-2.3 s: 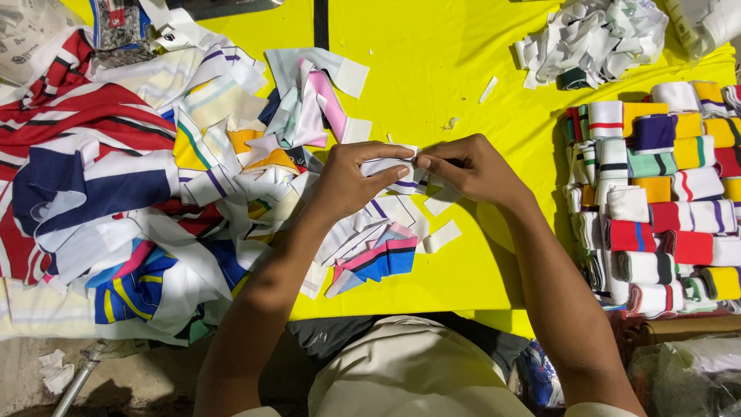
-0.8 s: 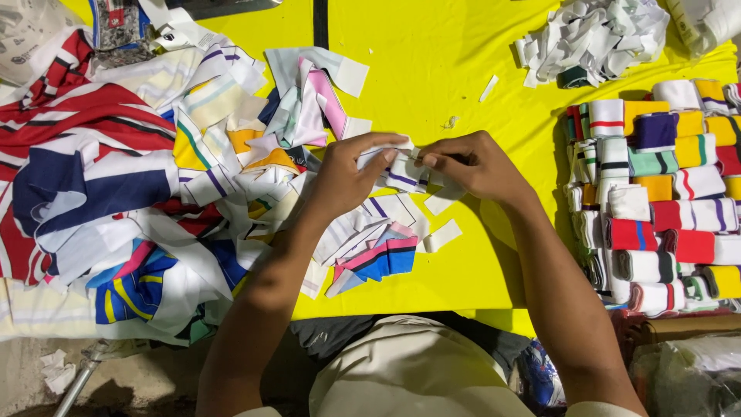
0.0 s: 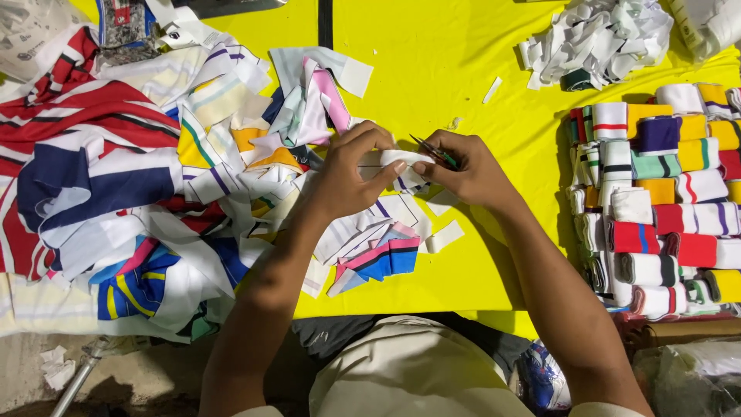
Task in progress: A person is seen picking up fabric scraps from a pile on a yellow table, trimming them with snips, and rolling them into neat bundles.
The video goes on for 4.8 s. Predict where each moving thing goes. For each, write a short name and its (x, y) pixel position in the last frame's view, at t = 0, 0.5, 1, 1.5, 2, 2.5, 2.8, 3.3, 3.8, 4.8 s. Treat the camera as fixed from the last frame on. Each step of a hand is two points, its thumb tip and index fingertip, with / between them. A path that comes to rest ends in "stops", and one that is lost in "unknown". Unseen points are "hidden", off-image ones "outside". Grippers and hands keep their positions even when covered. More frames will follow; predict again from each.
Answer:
left hand: (402, 165)/(396, 156) (394, 157)/(408, 162) (401, 159)/(409, 149) (399, 156)/(406, 142) (406, 160)/(413, 146) stops
right hand: (421, 166)/(419, 163) (428, 154)/(431, 163) (440, 129)/(426, 139) (432, 154)/(415, 155) (424, 155)/(409, 155) (424, 153)/(409, 158) stops

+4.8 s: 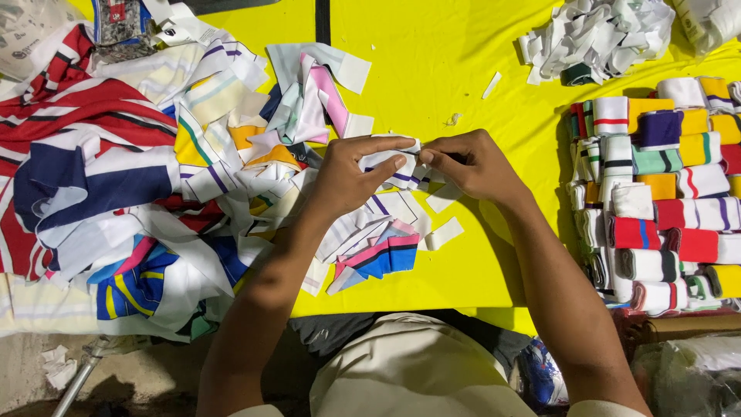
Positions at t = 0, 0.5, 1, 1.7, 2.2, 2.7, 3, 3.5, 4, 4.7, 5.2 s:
green-handled thread snips: (424, 153) (424, 153) (425, 152) (424, 152) (424, 152) (426, 149) (449, 135) (442, 140) (446, 136) (430, 149) (424, 154)
left hand: (401, 156)/(412, 139) (405, 157)/(414, 140) (404, 157)/(413, 138) (406, 160)/(416, 139) (406, 160)/(416, 139) (400, 152)/(411, 130) (397, 152)/(410, 127) (399, 157)/(388, 152) (393, 152)/(409, 157) (399, 157)/(403, 142) (400, 159)/(407, 143)
right hand: (422, 149)/(411, 159) (420, 152)/(407, 158) (422, 150)/(407, 154) (419, 154)/(406, 159) (420, 153)/(405, 156) (431, 146)/(416, 153) (421, 154)/(417, 126) (421, 154)/(422, 152) (427, 145)/(429, 150) (438, 153)/(416, 143) (427, 158)/(409, 149)

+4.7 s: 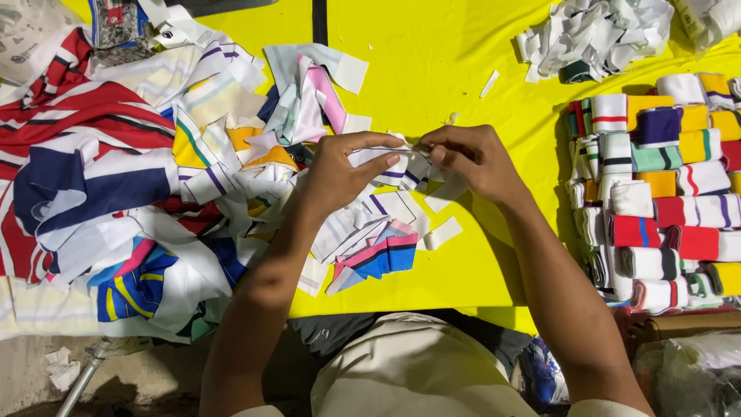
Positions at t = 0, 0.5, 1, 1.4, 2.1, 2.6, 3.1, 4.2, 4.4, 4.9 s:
green-handled thread snips: (428, 148) (422, 154) (426, 154) (426, 154) (426, 154) (426, 154) (424, 149) (442, 140) (444, 137) (448, 134)
left hand: (397, 157)/(401, 142) (397, 159)/(405, 142) (402, 164)/(410, 146) (403, 163)/(409, 144) (402, 163)/(409, 144) (399, 160)/(407, 143) (390, 150)/(397, 134) (393, 152)/(377, 159) (389, 144)/(403, 139) (396, 165)/(408, 162)
right hand: (435, 152)/(414, 142) (425, 157)/(407, 148) (419, 156)/(403, 155) (419, 155)/(404, 154) (420, 155)/(404, 152) (420, 154)/(403, 153) (428, 150)/(413, 147) (423, 153)/(424, 155) (424, 147)/(424, 152) (424, 144)/(425, 154)

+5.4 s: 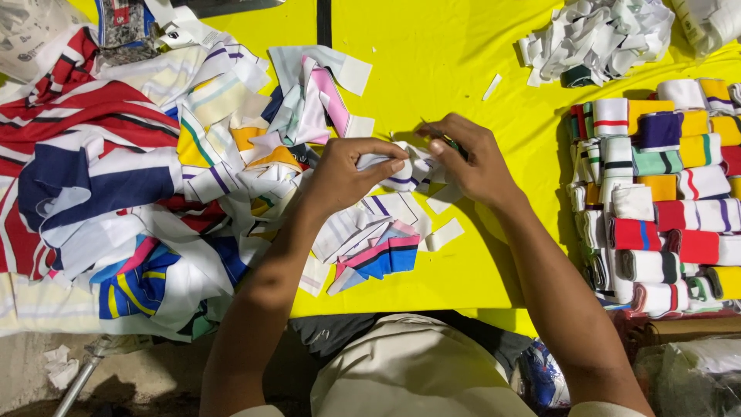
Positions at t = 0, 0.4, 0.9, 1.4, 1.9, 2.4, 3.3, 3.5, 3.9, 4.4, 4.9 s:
green-handled thread snips: (445, 138) (425, 160) (424, 156) (426, 157) (424, 156) (425, 156) (434, 148) (434, 148) (436, 147) (439, 140) (437, 138)
left hand: (400, 162)/(407, 156) (393, 158)/(398, 146) (396, 163)/(401, 146) (405, 167)/(410, 150) (405, 165)/(409, 147) (405, 164)/(410, 146) (398, 163)/(403, 144) (391, 158)/(383, 153) (396, 155)/(381, 153) (395, 162)/(413, 162) (386, 155)/(410, 146)
right hand: (431, 139)/(417, 132) (431, 163)/(417, 159) (429, 160)/(422, 157) (423, 158)/(412, 159) (422, 159)/(409, 157) (423, 157)/(411, 153) (416, 161)/(415, 159) (420, 163)/(421, 165) (423, 160)/(427, 167) (422, 150)/(426, 156) (420, 150)/(419, 153)

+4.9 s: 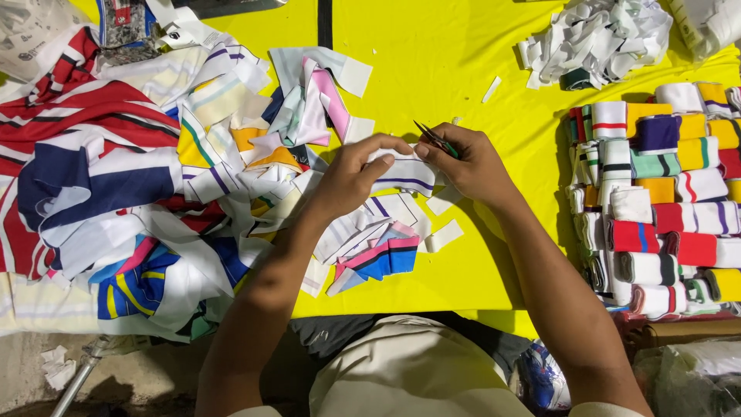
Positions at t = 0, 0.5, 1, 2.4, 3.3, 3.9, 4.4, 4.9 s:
green-handled thread snips: (438, 140) (446, 134) (429, 147) (421, 161) (422, 162) (422, 162) (424, 155) (432, 147)
left hand: (387, 156)/(411, 148) (391, 160)/(408, 159) (389, 159)/(397, 150) (392, 169)/(400, 153) (400, 175)/(412, 155) (398, 173)/(411, 153) (387, 154)/(397, 138) (398, 161)/(405, 156)
right hand: (420, 151)/(419, 155) (428, 140)/(426, 136) (434, 144)/(418, 145) (426, 161)/(415, 163) (422, 164)/(413, 170) (422, 162)/(412, 167) (433, 152)/(419, 157) (413, 164)/(410, 158)

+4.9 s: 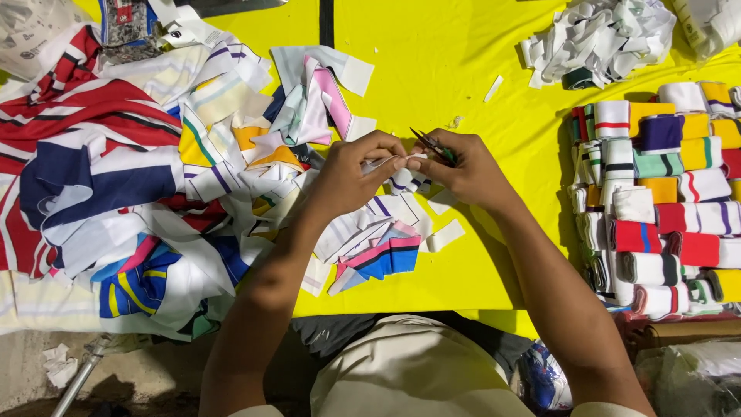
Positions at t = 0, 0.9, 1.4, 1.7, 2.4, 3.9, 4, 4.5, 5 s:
green-handled thread snips: (434, 146) (449, 140) (450, 138) (447, 141) (451, 135) (447, 139) (447, 138) (445, 137) (433, 146)
left hand: (400, 160)/(407, 155) (386, 154)/(373, 151) (403, 167)/(410, 153) (403, 167)/(418, 159) (397, 154)/(416, 142) (403, 165)/(414, 152) (402, 163)/(413, 150) (400, 160)/(408, 147) (393, 154)/(398, 138)
right hand: (415, 163)/(412, 157) (428, 158)/(429, 154) (426, 154)/(426, 149) (425, 155)/(424, 152) (430, 148)/(428, 146) (427, 152)/(426, 152) (428, 151)/(425, 151) (426, 149)/(425, 150) (443, 144)/(417, 149)

